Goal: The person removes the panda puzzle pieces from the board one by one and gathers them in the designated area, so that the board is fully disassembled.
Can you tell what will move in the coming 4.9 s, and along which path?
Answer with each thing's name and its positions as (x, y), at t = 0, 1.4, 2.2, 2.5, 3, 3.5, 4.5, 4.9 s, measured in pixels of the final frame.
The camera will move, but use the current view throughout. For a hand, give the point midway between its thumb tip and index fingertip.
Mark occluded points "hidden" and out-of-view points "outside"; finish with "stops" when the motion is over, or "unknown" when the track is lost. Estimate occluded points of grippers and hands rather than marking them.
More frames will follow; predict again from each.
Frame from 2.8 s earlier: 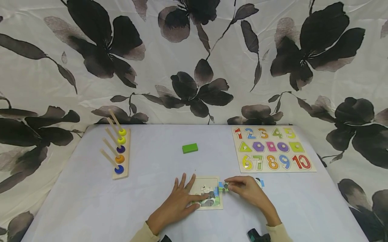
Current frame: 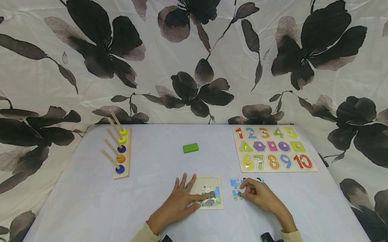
right hand: (235, 191) (203, 184) (203, 184) (203, 184) (202, 183) (201, 186) (202, 183) (206, 180)

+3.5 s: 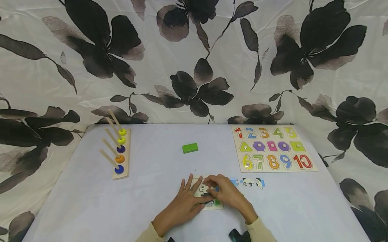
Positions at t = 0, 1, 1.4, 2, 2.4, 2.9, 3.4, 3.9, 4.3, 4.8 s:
panda body center puzzle piece: (204, 190) (207, 190) (209, 185) (234, 182) (244, 186) (250, 193) stops
right hand: (200, 186) (202, 183) (206, 180) (229, 177) (240, 181) (245, 188) (246, 190) (246, 189) (238, 182) (209, 183)

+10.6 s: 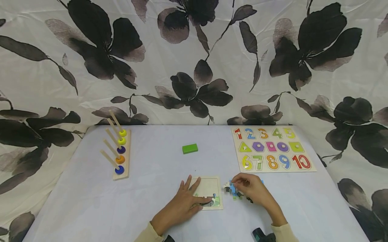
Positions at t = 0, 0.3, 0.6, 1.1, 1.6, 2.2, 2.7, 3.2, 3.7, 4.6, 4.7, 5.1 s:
blue puzzle piece with panda arm: (230, 188) (239, 188) (248, 188) (260, 191) (263, 196) stops
right hand: (226, 183) (235, 183) (244, 183) (256, 184) (259, 190) (258, 189) (256, 185) (212, 184) (196, 186) (192, 187) stops

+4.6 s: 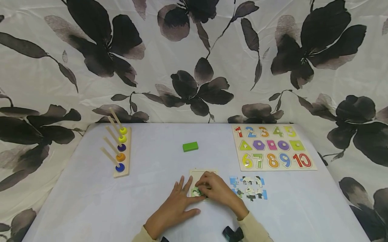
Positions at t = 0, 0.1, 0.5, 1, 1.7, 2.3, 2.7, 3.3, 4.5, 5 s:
green corner puzzle piece: (196, 192) (196, 192) (196, 192) (195, 192) (195, 191) (196, 190) (200, 187) (225, 182) (240, 203) (240, 207)
right hand: (192, 185) (192, 185) (192, 186) (191, 187) (190, 185) (192, 185) (196, 181) (221, 177) (236, 198) (235, 202)

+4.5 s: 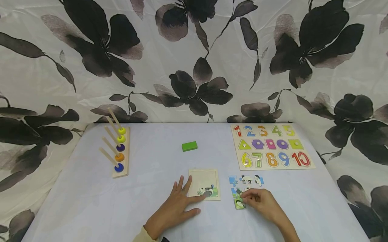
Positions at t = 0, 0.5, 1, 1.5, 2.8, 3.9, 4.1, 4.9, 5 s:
green corner puzzle piece: (239, 202) (239, 207) (239, 207) (239, 210) stops
right hand: (235, 198) (234, 201) (235, 202) (233, 197) (201, 186) stops

